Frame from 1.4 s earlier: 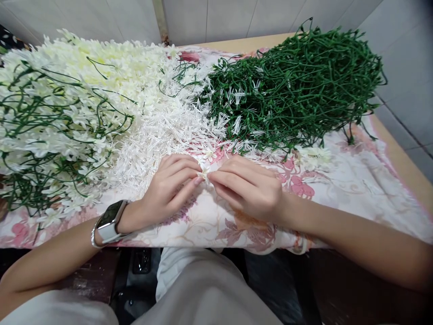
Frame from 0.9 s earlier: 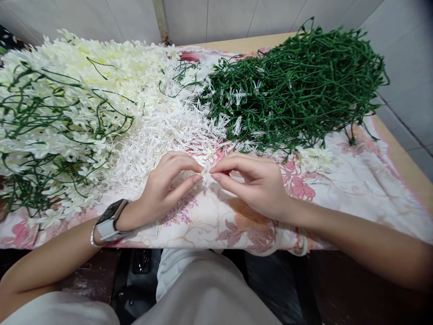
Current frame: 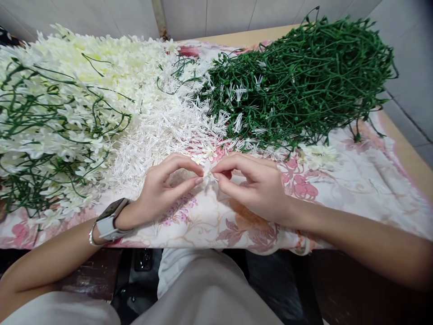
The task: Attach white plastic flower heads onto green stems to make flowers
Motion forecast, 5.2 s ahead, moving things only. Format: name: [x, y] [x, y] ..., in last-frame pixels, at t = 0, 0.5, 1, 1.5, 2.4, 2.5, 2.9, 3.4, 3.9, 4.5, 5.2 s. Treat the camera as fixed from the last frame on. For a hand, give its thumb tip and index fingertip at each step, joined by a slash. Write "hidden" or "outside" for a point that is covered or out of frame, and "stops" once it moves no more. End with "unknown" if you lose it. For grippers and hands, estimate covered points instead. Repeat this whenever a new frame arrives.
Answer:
green plastic stem: hidden hidden hidden hidden hidden [255, 106] [282, 92] [311, 81] [222, 168] [206, 172] [199, 186]
white plastic flower head: [208, 176] [206, 176] [207, 177] [208, 181] [199, 170] [199, 171] [199, 171] [199, 171] [199, 173] [198, 176] [210, 187]
left hand: [199, 182]/[201, 174] [199, 180]/[201, 175] [200, 181]/[202, 178] [202, 183]/[204, 180] [192, 175]/[194, 174] [192, 175]/[194, 174] [192, 174]/[194, 174] [193, 176]/[195, 175] [195, 178]/[195, 178] [193, 176]/[193, 174] [201, 187]/[205, 184]
right hand: [220, 174]/[215, 180] [216, 176]/[211, 182] [215, 179]/[212, 181] [216, 178]/[213, 183] [251, 118]/[243, 117] [258, 112]/[250, 108] [287, 96]/[278, 90] [302, 81]/[327, 62] [246, 144]/[253, 136] [223, 169]/[229, 166] [223, 182]/[214, 189]

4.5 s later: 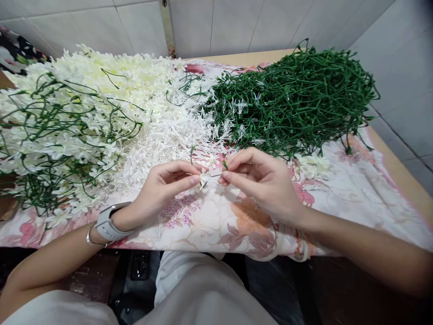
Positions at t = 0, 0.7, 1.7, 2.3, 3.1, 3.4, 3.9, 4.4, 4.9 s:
green plastic stem: [211, 176] [204, 189] [183, 191] [186, 207] [189, 218] [184, 223] [186, 224] [187, 226] [173, 179]
white plastic flower head: [204, 180] [214, 190] [221, 181] [220, 188] [216, 192] [214, 194] [215, 197] [214, 198] hidden
left hand: [200, 180]/[199, 178] [206, 190]/[210, 188] [201, 181]/[201, 197] [203, 191]/[203, 200] [203, 198]/[206, 196] [207, 201]/[202, 209] [208, 202]/[206, 210] [208, 203]/[204, 214] [183, 160]/[182, 175]
right hand: [226, 174]/[232, 172] [226, 186]/[219, 192] [233, 179]/[232, 183] [229, 185]/[227, 192] [227, 189]/[221, 195] [225, 192]/[219, 197] [221, 195]/[217, 199] [219, 196]/[216, 199] [225, 178]/[219, 179]

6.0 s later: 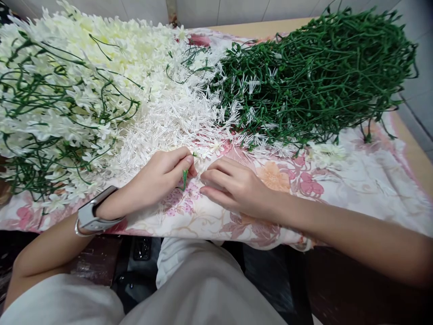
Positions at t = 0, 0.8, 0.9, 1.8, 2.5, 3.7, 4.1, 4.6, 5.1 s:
green plastic stem: [185, 172] [181, 173] [180, 172] [194, 168] [190, 145] [189, 146] [189, 148] [192, 154] [192, 157]
white plastic flower head: [200, 172] [205, 174] [205, 173] [217, 157] [220, 153] [215, 166] [214, 169] [214, 174] [215, 177]
left hand: [194, 159]/[192, 174] [197, 158]/[196, 173] [197, 158]/[196, 173] [193, 154]/[192, 138] [205, 161]/[206, 164] [210, 167]/[208, 171] [209, 170]/[205, 176] [206, 174]/[200, 183] [208, 177]/[204, 184]
right hand: [204, 187]/[205, 184] [211, 173]/[206, 175] [213, 171]/[208, 175] [225, 161]/[223, 161] [225, 158]/[225, 157] [225, 166]/[219, 169] [222, 169]/[218, 173] [220, 172]/[216, 176] [220, 174]/[215, 178]

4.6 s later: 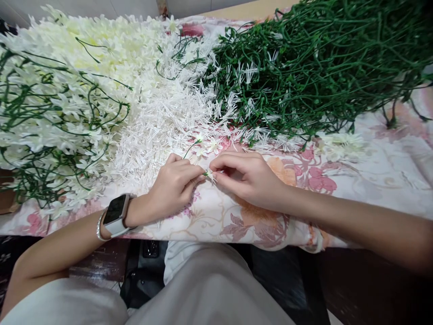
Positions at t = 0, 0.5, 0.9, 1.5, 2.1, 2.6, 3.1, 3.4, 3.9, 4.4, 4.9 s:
green plastic stem: [187, 155] [186, 158] [186, 159] [184, 151] hidden [75, 74] [75, 74] hidden hidden hidden hidden
white plastic flower head: [210, 175] [211, 178] [211, 180] [216, 171] [89, 78] hidden hidden hidden hidden hidden hidden
left hand: [202, 175]/[197, 184] [204, 179]/[201, 186] [203, 179]/[199, 189] [205, 178]/[208, 177] [83, 97]/[98, 85] [120, 97]/[86, 60] [183, 163]/[200, 151] [196, 171]/[201, 163] [175, 145]/[180, 139] [162, 144]/[166, 129] [244, 233]/[250, 218]
right hand: [216, 172]/[213, 177] [216, 175]/[211, 180] [215, 177]/[210, 181] [220, 169]/[217, 170] [225, 162]/[221, 165] [221, 165]/[221, 168] [217, 158]/[209, 153] [218, 153]/[215, 154] [215, 159]/[217, 158] [203, 178]/[192, 166] [220, 159]/[214, 159]

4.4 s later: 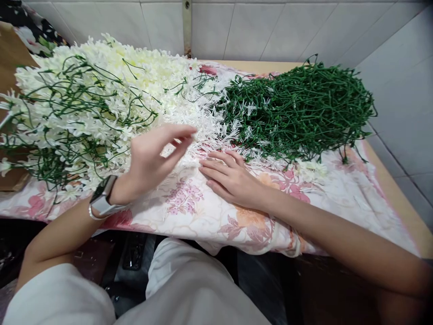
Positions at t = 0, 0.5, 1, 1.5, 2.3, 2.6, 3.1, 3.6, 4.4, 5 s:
white plastic flower head: hidden hidden [219, 169] [218, 171] [220, 169] [224, 162] [227, 158] [227, 159] [232, 174] [227, 163]
left hand: [190, 145]/[197, 134] [242, 225]/[246, 214] [217, 188]/[221, 179] [216, 189]/[222, 178] [218, 171]/[219, 173] [225, 163]/[222, 158] [231, 162]/[221, 154] [229, 163]/[221, 156] [228, 175]/[232, 172] [226, 165]/[222, 154]
right hand: [209, 180]/[200, 170] [227, 165]/[222, 164] [229, 170]/[228, 169] [227, 171]/[226, 175] [228, 170]/[229, 176] [232, 162]/[233, 166] [234, 159]/[233, 164] [235, 158]/[233, 161] [249, 150]/[245, 161] [236, 162]/[235, 168]

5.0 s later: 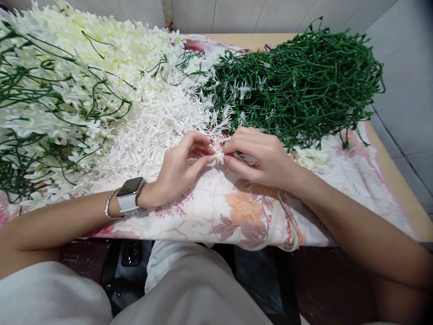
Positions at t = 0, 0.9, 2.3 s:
white plastic flower head: [219, 156] [223, 179] [221, 158]
left hand: [216, 160]/[210, 147] [216, 178]/[221, 177] [218, 157]/[215, 168]
right hand: [227, 156]/[226, 163] [233, 148]/[230, 155] [227, 158]/[227, 164]

